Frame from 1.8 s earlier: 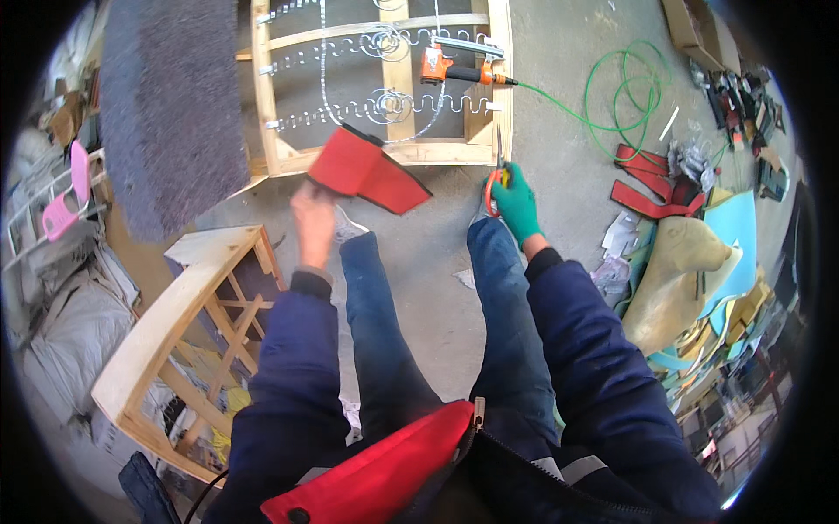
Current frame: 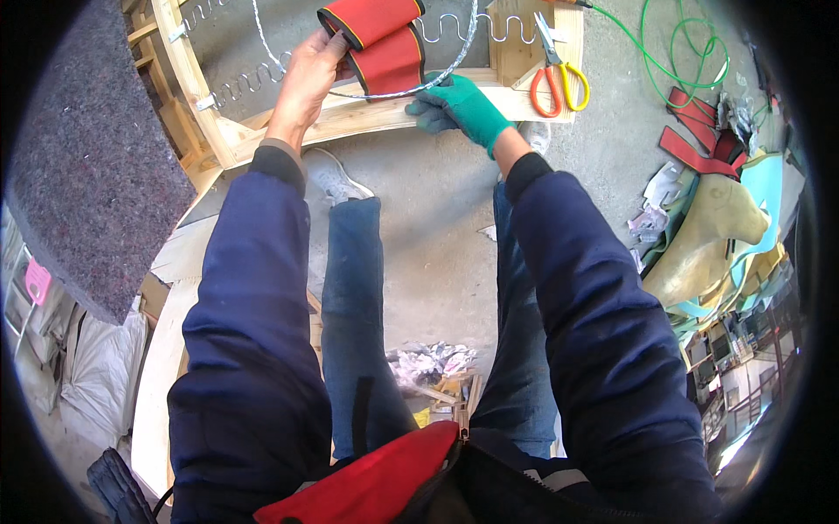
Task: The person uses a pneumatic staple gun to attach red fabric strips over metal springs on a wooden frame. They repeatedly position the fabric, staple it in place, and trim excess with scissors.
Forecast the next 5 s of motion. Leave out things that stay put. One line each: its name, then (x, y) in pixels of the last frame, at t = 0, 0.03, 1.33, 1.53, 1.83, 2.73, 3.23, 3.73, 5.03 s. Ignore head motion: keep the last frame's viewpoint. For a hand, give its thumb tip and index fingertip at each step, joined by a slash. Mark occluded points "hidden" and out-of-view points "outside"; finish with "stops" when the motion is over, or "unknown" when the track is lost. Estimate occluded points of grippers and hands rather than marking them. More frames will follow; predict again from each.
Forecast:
red fabric webbing roll: (380, 39) (379, 40) (394, 51) (391, 52) (393, 57) (392, 55) (390, 54) (392, 52) (409, 159)
orange pneumatic staple gun: hidden hidden (597, 5) (596, 165) (454, 163) (400, 148) (401, 145) (423, 138) (512, 142)
left hand: (345, 32)/(358, 31) (345, 31)/(358, 29) (371, 40)/(367, 33) (368, 37)/(363, 30) (372, 37)/(367, 30) (370, 37)/(364, 31) (367, 36)/(363, 31) (364, 40)/(363, 32) (402, 175)/(406, 158)
right hand: (423, 88)/(419, 92) (423, 86)/(419, 91) (612, 52)/(615, 16) (597, 172)/(590, 160) (453, 192)/(452, 164) (416, 171)/(411, 133) (419, 166)/(414, 131) (442, 161)/(441, 131) (506, 167)/(508, 165)

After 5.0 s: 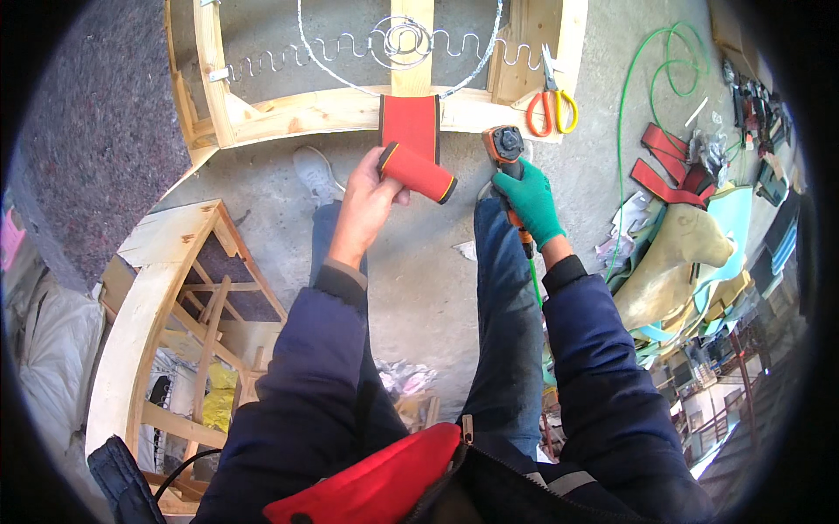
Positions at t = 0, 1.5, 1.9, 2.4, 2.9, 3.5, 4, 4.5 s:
red fabric webbing roll: (414, 157) (408, 146) (407, 149) (409, 166) (408, 170) (407, 177) (411, 183) (398, 178)
scissors with red and yellow handles: (551, 98) (551, 98) (551, 98) (551, 98) (551, 98) (555, 120) (538, 52) (497, 139)
orange pneumatic staple gun: (506, 155) (429, 143) (441, 148) (591, 55) (573, 9) stops
left hand: (406, 171)/(411, 157) (404, 165)/(402, 152) (400, 169)/(399, 162) (404, 193)/(405, 179) (384, 198)/(398, 182) (419, 211)/(403, 180) (417, 203)/(410, 199) (389, 174)/(376, 173)
right hand: (498, 178)/(498, 176) (444, 167)/(447, 142) (456, 170)/(462, 151) (576, 82)/(603, 60) (561, 65)/(577, 45) (555, 129)/(563, 107) (586, 62)/(522, 13) (503, 156)/(492, 121)

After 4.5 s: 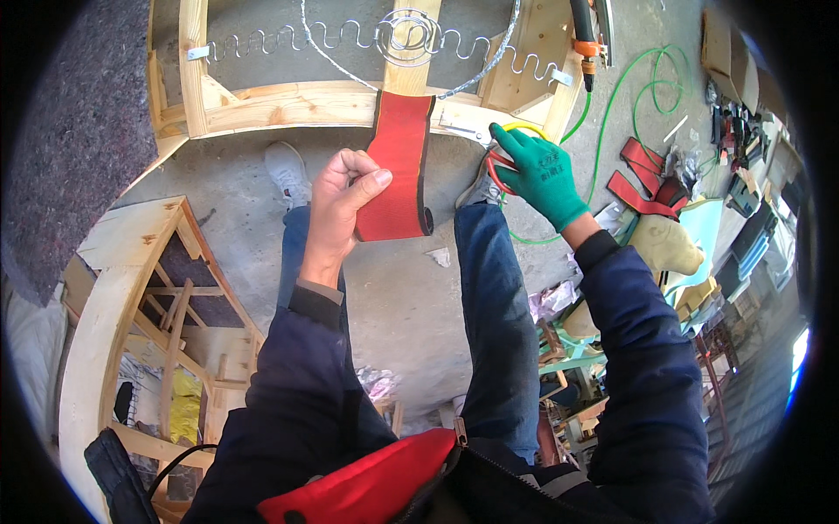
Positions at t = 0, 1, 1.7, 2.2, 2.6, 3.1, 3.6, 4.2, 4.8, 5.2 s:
red fabric webbing roll: (396, 183) (408, 176) (400, 177) (396, 176) (391, 180) (356, 206) (395, 272) (535, 294) (651, 231) (784, 167)
scissors with red and yellow handles: (498, 147) (464, 128) (458, 127) (451, 127) (426, 121) (398, 134) (402, 237) (539, 284) (665, 249) (792, 172)
orange pneumatic staple gun: (589, 29) (589, 29) (589, 29) (589, 29) (589, 29) (589, 29) (589, 29) outside (732, 64) hidden
left hand: (386, 178)/(371, 176) (407, 185)/(389, 183) (394, 186)/(377, 186) (390, 182)/(368, 185) (377, 184)/(356, 185) (337, 212)/(318, 212) (390, 208)/(387, 213) (519, 261)/(517, 259) (651, 212)/(634, 201) unknown
right hand: (499, 165)/(491, 127) (470, 143)/(457, 113) (465, 142)/(453, 112) (455, 142)/(445, 112) (432, 145)/(421, 112) (406, 171)/(399, 133) (414, 261)/(401, 219) (552, 33)/(567, 19) (740, 97)/(732, 73) unknown

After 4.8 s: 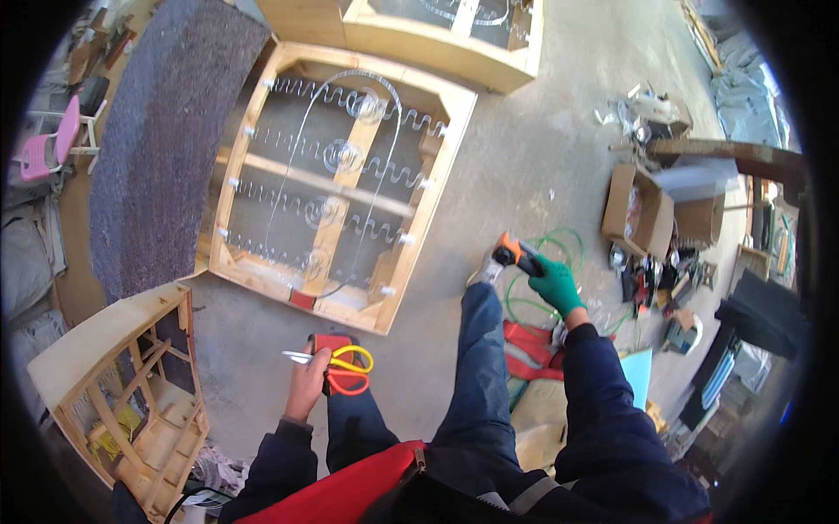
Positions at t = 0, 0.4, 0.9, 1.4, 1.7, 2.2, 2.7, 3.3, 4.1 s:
red fabric webbing roll: (336, 360) (446, 331) (459, 200) (433, 104) (433, 87) (436, 104) (403, 126) (400, 108) (373, 114)
scissors with red and yellow handles: (334, 365) (449, 333) (469, 202) (442, 102) (434, 82) (435, 92) (457, 91) (453, 94) (448, 98)
orange pneumatic staple gun: (515, 255) (576, 178) (565, 53) (475, 16) (475, 15) (471, 8) stops
left hand: (325, 351)/(332, 349) (430, 315)/(433, 316) (448, 186)/(449, 187) (419, 98)/(421, 102) (417, 84)/(422, 87) (420, 95)/(425, 102) (402, 114)/(387, 125) (395, 100)/(385, 101) (359, 108)/(351, 115)
right hand: (532, 277)/(529, 259) (589, 204)/(588, 194) (580, 64)/(571, 58) (490, 32)/(486, 21) (489, 31)/(485, 18) (453, 96)/(432, 85) (463, 101)/(457, 93) (414, 94)/(411, 93) (434, 60)/(431, 57)

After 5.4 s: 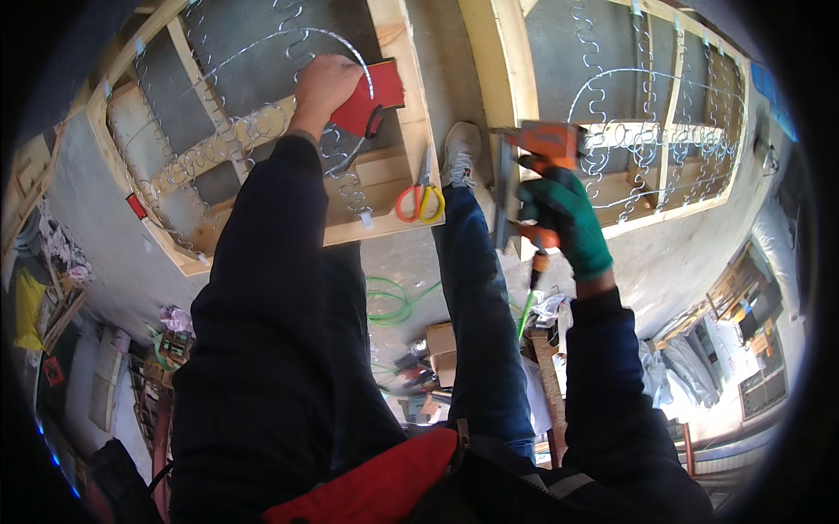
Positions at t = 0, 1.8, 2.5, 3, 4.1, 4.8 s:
red fabric webbing roll: (370, 100) (353, 121) (429, 111) (422, 101) (402, 81) (403, 83)
orange pneumatic staple gun: (537, 173) (435, 121) (529, 160) (448, 185) (391, 104) (416, 140)
left hand: (357, 69)/(351, 70) (363, 103)/(344, 100) (440, 81)/(423, 90) (445, 70)/(424, 68) (439, 68)/(419, 65) (444, 64)/(421, 67)
right hand: (542, 182)/(531, 182) (428, 142)/(431, 140) (516, 183)/(514, 187) (462, 212)/(462, 170) (391, 132)/(405, 115) (417, 164)/(426, 145)

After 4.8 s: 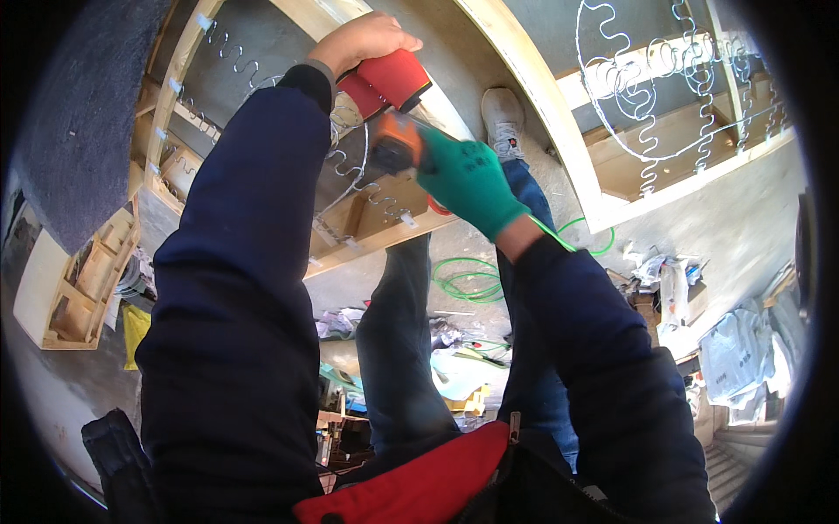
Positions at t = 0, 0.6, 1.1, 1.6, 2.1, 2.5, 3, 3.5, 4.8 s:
red fabric webbing roll: (388, 81) (357, 129) (362, 130) (334, 150) (300, 150) (323, 139) (339, 124) (328, 139) (297, 156)
scissors with red and yellow handles: (439, 203) (439, 203) (439, 203) (439, 188) (440, 190) (455, 208) (431, 178) (390, 153) (378, 122)
orange pneumatic staple gun: (400, 144) (667, 150) (644, 130) (629, 154) stops
left hand: (419, 45)/(402, 57) (352, 156)/(353, 145) (353, 159)/(351, 148) (319, 186)/(321, 173) (272, 125)/(293, 123) (289, 93)/(307, 94) (311, 60)/(325, 73) (297, 86)/(316, 96) (244, 123)/(275, 118)
right hand: (419, 164)/(423, 141) (638, 155)/(674, 154) (615, 141)/(649, 132) (455, 191)/(480, 167) (460, 190)/(485, 163) (507, 175)/(487, 149) (449, 167)/(468, 135) (412, 138)/(433, 109) (405, 97)/(419, 75)

